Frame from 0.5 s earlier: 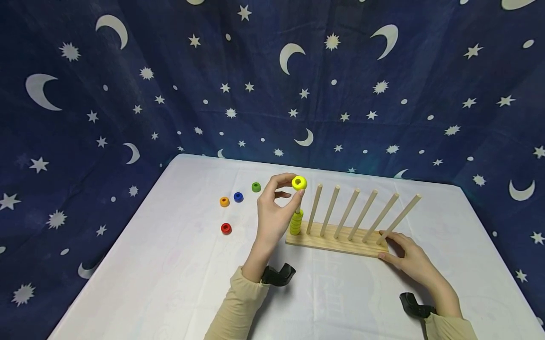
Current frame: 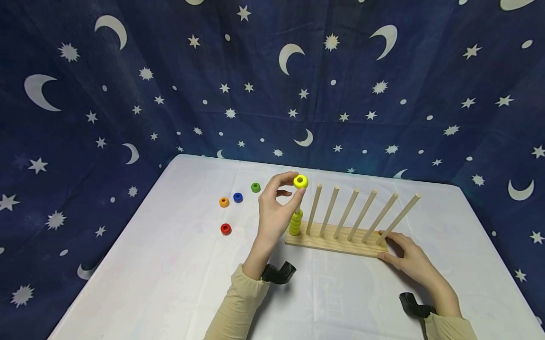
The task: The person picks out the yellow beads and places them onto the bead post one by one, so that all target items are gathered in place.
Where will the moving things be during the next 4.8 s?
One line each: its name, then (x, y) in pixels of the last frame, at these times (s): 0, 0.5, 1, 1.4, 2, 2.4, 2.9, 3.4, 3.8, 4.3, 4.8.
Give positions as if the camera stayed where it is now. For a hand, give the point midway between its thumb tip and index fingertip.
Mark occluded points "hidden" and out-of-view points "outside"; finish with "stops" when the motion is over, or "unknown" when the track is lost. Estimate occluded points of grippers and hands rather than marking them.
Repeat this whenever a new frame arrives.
yellow bead: (301, 181) (301, 184) (298, 209) stops
left hand: (303, 182) (305, 184) (304, 186) (298, 183) (286, 188) (276, 189) (262, 194) (265, 204) (267, 210) (268, 215) (268, 215)

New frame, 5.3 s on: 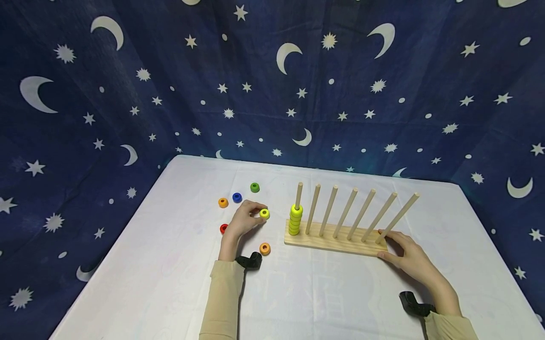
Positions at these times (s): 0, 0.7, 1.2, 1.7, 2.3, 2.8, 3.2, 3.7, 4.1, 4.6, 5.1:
yellow bead: (265, 213) (264, 212) (261, 202) (259, 195) (267, 186) (273, 183) (281, 182) (289, 182) (294, 182) (299, 181) hidden
left hand: (267, 215) (266, 214) (263, 205) (263, 196) (271, 186) (276, 182) (282, 183) (290, 182) (296, 182) (301, 182) unknown

